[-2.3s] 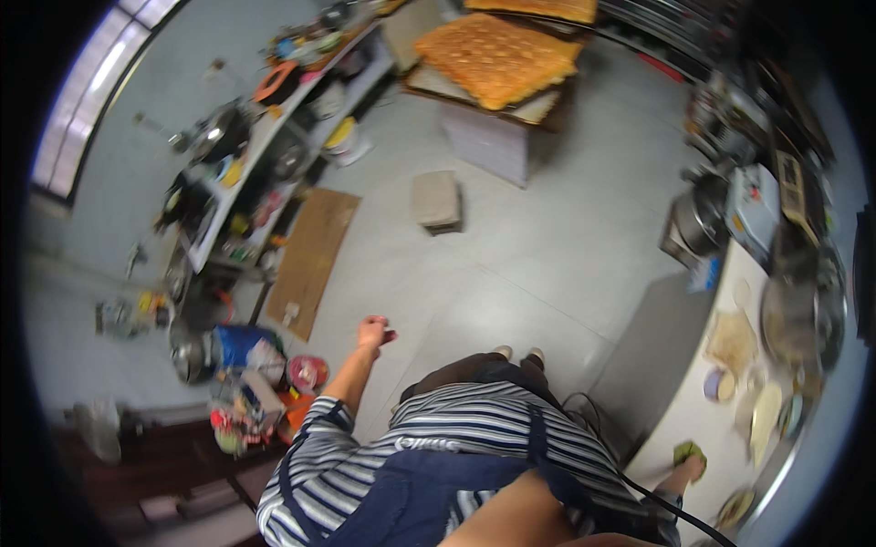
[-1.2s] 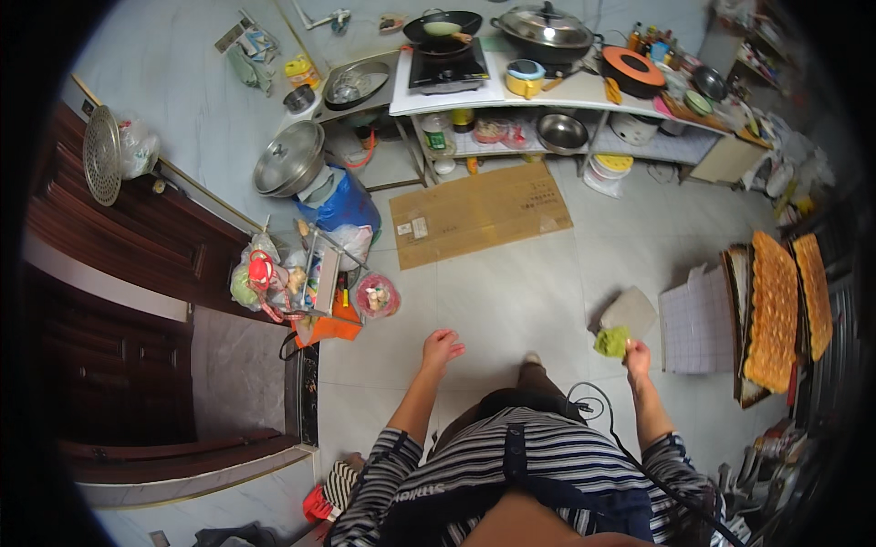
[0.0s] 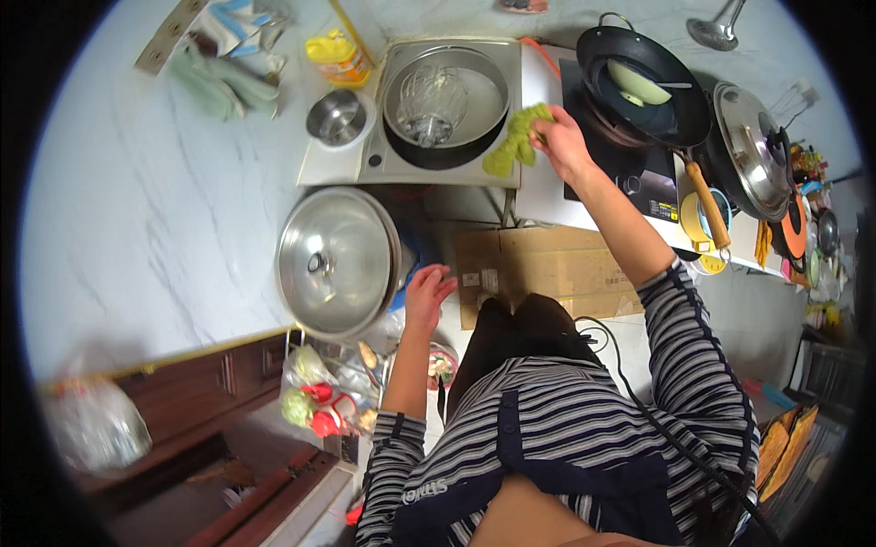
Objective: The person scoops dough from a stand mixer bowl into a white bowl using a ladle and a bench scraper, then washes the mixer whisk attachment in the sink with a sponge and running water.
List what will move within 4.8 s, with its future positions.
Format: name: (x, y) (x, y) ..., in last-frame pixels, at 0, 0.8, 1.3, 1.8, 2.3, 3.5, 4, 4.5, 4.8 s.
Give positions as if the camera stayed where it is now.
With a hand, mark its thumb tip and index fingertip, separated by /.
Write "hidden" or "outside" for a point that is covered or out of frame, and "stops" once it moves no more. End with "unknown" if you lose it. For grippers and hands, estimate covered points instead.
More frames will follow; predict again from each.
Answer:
green scouring cloth: (516, 141) (485, 115) (482, 144) (428, 99) (486, 102) hidden (429, 67) (440, 56) (442, 62)
large wire mixer whisk attachment: (431, 105) (431, 105) (431, 105) (426, 93) (425, 104) (418, 104) (431, 85) (438, 86) (433, 77)
left hand: (435, 273)/(439, 268) (471, 147)/(477, 148) (460, 147)/(464, 151) (436, 123)/(441, 114) (422, 134)/(406, 130) (399, 131)/(380, 113) (419, 113)/(407, 98) (429, 100)/(421, 90) (431, 97)/(421, 91)
right hand: (533, 126)/(533, 116) (484, 142)/(478, 131) (479, 143)/(480, 142) (427, 113)/(425, 104) (481, 109)/(486, 104) (475, 129)/(475, 126) (438, 84)/(435, 72) (448, 71)/(441, 59) (434, 83)/(436, 73)

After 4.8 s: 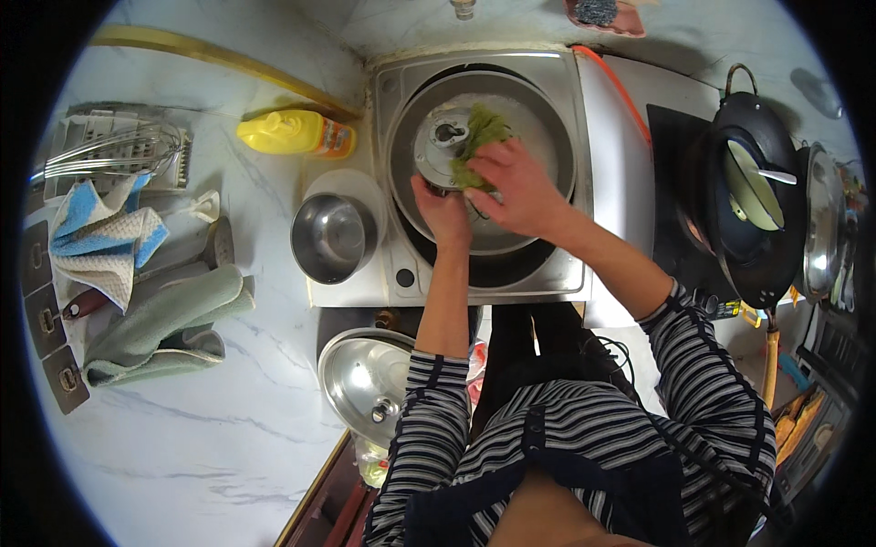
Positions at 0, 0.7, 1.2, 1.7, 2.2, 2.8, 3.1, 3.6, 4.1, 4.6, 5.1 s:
green scouring cloth: (479, 145) (481, 172) (499, 179) (495, 165) (504, 175) (456, 132) (457, 148) (478, 169) (495, 186) (494, 170) (493, 151)
large wire mixer whisk attachment: (460, 153) (454, 173) (442, 187) (445, 182) (437, 193) (438, 199) (445, 193) (437, 197) (445, 194) (447, 199) (452, 197)
left hand: (460, 179)/(441, 169) (441, 201)/(417, 182) (436, 238)/(409, 207) (432, 219)/(393, 210) (403, 226)/(376, 220) (414, 233)/(380, 222) (413, 222)/(383, 215) (405, 221)/(373, 211) (417, 217)/(383, 206) (429, 227)/(385, 206) (446, 228)/(396, 200)
right hand: (474, 192)/(472, 168) (496, 210)/(492, 179) (499, 189)/(496, 174) (503, 172)/(498, 168) (510, 171)/(507, 162) (463, 155)/(456, 142) (453, 184)/(448, 164) (513, 157)/(511, 153) (485, 186)/(480, 182) (502, 163)/(502, 150) (492, 170)/(494, 157)

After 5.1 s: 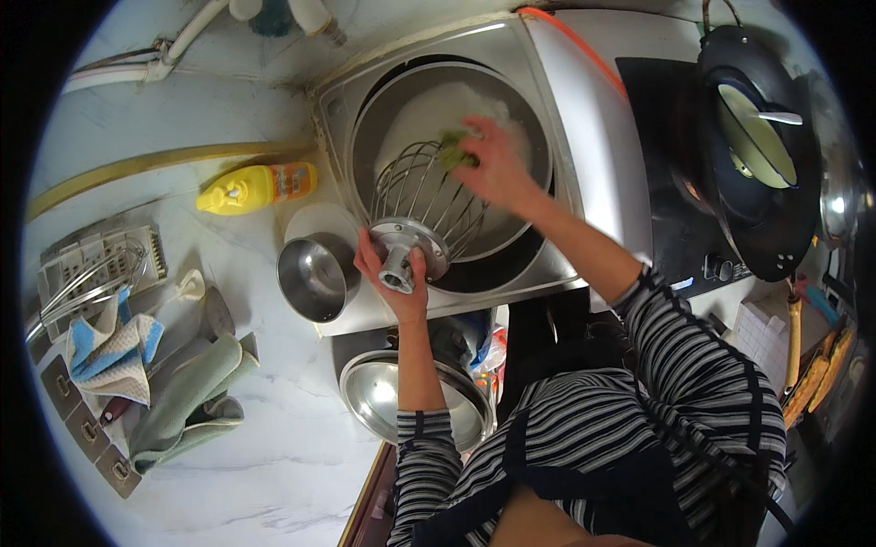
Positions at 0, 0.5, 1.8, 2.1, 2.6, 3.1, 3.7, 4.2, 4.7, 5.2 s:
green scouring cloth: (454, 150) (465, 137) (452, 160) (464, 157) (484, 135) (451, 199) (454, 119) (447, 182) (457, 134) (455, 161)
large wire mixer whisk attachment: (424, 208) (442, 214) (453, 217) (455, 218) (447, 215) (434, 197) (443, 206) (439, 205) (447, 203) (435, 208)
left hand: (419, 248)/(363, 231) (449, 263)/(391, 236) (446, 285)/(432, 243) (388, 256)/(377, 236) (414, 234)/(407, 248) (445, 242)/(430, 244) (448, 243)/(442, 236) (445, 237)/(415, 203) (453, 243)/(427, 210) (462, 250)/(444, 202)
right hand: (458, 171)/(458, 155) (464, 138)/(463, 126) (445, 167)/(454, 171) (454, 146)/(460, 151) (483, 143)/(477, 133) (448, 222)/(436, 205) (464, 126)/(462, 113) (453, 204)/(444, 186) (459, 134)/(455, 129) (455, 162)/(451, 154)

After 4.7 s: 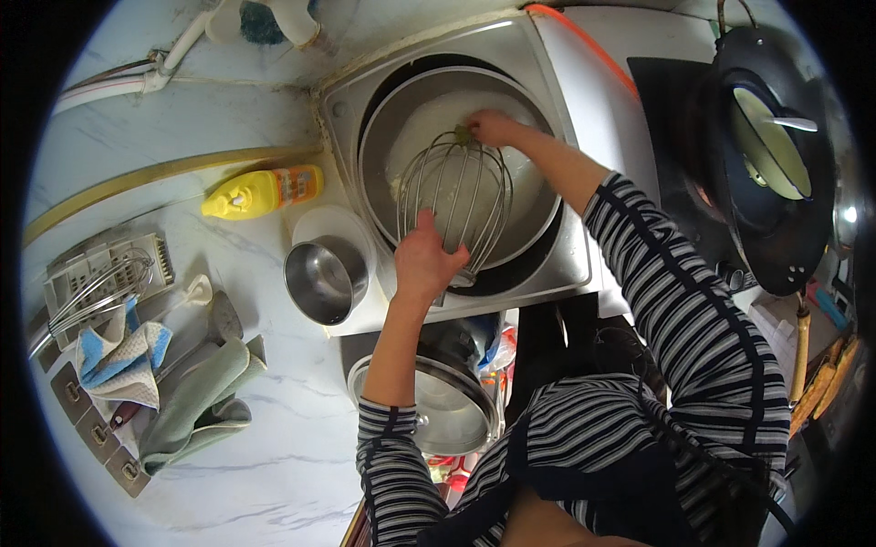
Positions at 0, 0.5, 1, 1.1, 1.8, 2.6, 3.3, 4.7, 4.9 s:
green scouring cloth: (465, 134) (462, 163) (478, 168) (475, 163) (464, 153) (449, 142) (459, 156) hidden (459, 141)
left hand: (460, 247)/(434, 214) (470, 254)/(451, 205) (482, 263)/(470, 219) (483, 265)/(469, 221) (453, 246)/(422, 224) (451, 248)/(418, 231) (465, 254)/(436, 228) (476, 252)/(452, 228) (446, 231)/(406, 216)
right hand: (467, 134)/(463, 128) (462, 165)/(458, 156) (468, 173)/(474, 157) (468, 169)/(476, 150) (469, 132)/(467, 124) (446, 149)/(447, 136) (465, 163)/(457, 151) (457, 157)/(463, 145) (459, 149)/(455, 137)

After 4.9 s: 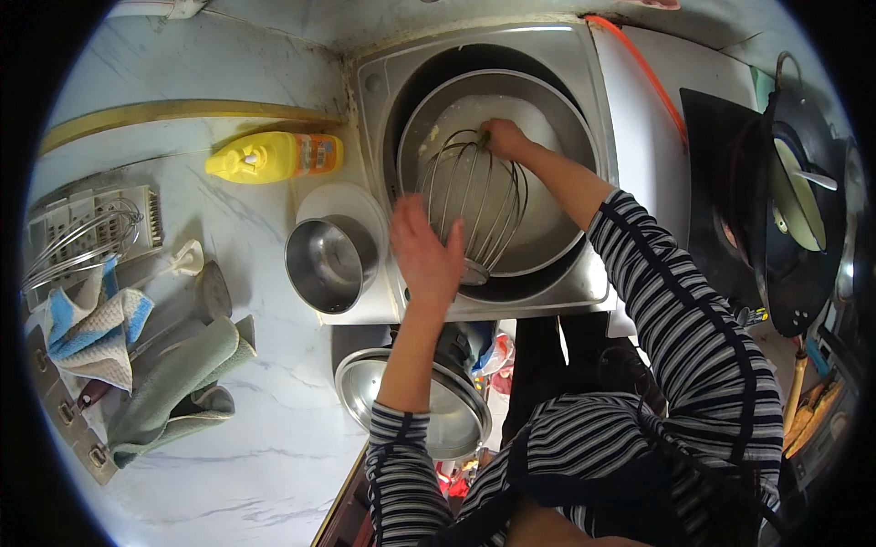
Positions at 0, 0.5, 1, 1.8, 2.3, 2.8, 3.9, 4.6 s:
green scouring cloth: (486, 138) (509, 129) (498, 146) (502, 140) hidden hidden hidden (526, 75)
large wire mixer whisk attachment: (472, 205) (470, 214) (477, 208) (481, 219) (491, 220) (489, 221) (450, 267) (468, 278)
left hand: (470, 228)/(430, 206) (473, 253)/(448, 243) (486, 261)/(469, 242) (487, 269)/(480, 252) (490, 267)/(481, 245) (490, 264)/(468, 252) (443, 321)/(427, 330) (454, 331)/(462, 329)
right hand: (485, 146)/(482, 133) (500, 116)/(503, 119) (486, 133)/(491, 137) (501, 143)/(496, 135) (542, 160)/(542, 156) (502, 139)/(512, 139) (531, 97)/(509, 83) (532, 74)/(522, 63)

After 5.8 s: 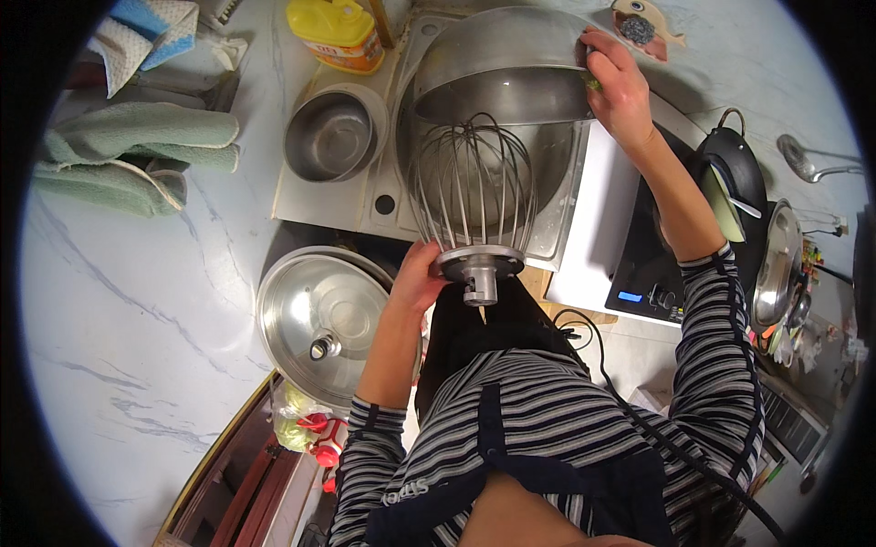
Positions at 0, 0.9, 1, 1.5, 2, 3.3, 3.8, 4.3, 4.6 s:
green scouring cloth: (593, 82) (583, 42) (609, 7) outside hidden (536, 55) (538, 41) (540, 27) (518, 38)
large wire mixer whisk attachment: (474, 202) (488, 143) (491, 134) (492, 125) (492, 127) (518, 97) (524, 89) stops
large round metal basin: (506, 68) (492, 126) stops
left hand: (439, 241)/(453, 241) (466, 183)/(463, 174) (469, 179)/(463, 166) (471, 171)/(460, 159) (469, 179)/(457, 151) (519, 49)/(523, 38) (514, 22)/(522, 33) outside/(519, 26) (495, 0)/(526, 28)
right hand: (595, 74)/(590, 61) (575, 39)/(570, 25) (592, 3)/outside outside (505, 51)/(501, 54) outside/(541, 14) (524, 17)/(515, 26) (508, 44)/(507, 30) (518, 47)/(510, 29)

